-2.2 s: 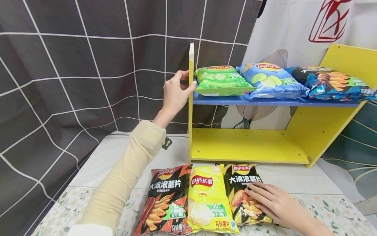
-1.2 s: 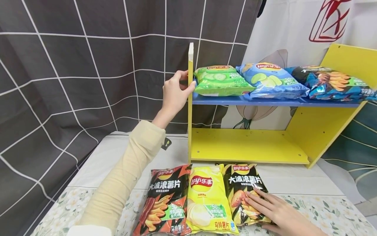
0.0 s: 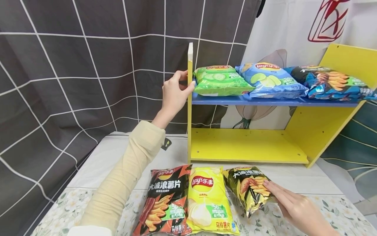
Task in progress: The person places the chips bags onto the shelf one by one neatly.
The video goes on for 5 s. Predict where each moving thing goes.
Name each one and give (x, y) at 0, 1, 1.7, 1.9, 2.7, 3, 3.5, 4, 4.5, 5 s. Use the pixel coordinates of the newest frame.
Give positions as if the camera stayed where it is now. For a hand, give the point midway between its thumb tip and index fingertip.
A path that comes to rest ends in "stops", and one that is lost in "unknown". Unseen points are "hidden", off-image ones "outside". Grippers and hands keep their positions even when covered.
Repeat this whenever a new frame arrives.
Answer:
black and yellow chips bag: (249, 187) (255, 163) (227, 150) (225, 152) (216, 144) (215, 142) (211, 140) stops
right hand: (274, 196) (283, 165) (250, 150) (246, 153) (229, 156) (225, 157) (222, 154) (220, 154) (218, 157) (216, 171)

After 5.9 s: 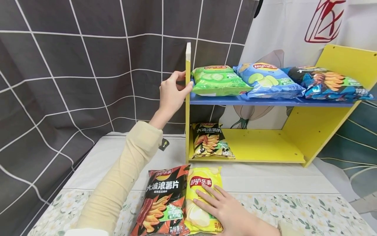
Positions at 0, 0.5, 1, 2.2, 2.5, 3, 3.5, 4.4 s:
yellow Lay's chips bag: (207, 201) (211, 200) (212, 201) (218, 195) (225, 193) (239, 175) (250, 157) (251, 149)
right hand: (201, 220) (211, 220) (215, 220) (236, 199) (243, 200) (260, 187) (270, 168) (267, 155)

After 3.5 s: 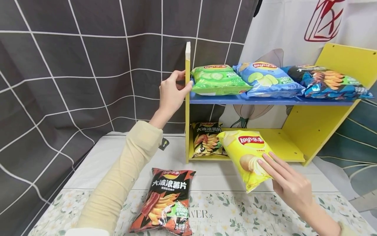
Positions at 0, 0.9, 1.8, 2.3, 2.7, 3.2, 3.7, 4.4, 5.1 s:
yellow Lay's chips bag: (250, 156) (251, 148) (248, 146) (247, 142) stops
right hand: (270, 167) (267, 154) (259, 158) (255, 154) (254, 150) (252, 150) (243, 149) (211, 160) (179, 207)

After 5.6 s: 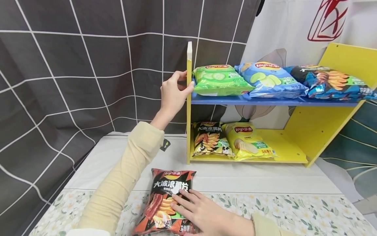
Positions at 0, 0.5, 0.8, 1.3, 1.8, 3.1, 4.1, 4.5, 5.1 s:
black and red chips bag: (168, 202) (171, 202) (172, 202) (174, 197) (176, 196) (205, 193) (243, 147) (257, 136) (275, 131)
right hand: (178, 222) (183, 221) (181, 221) (187, 211) (187, 205) (221, 198) (262, 152) (279, 143) (295, 134)

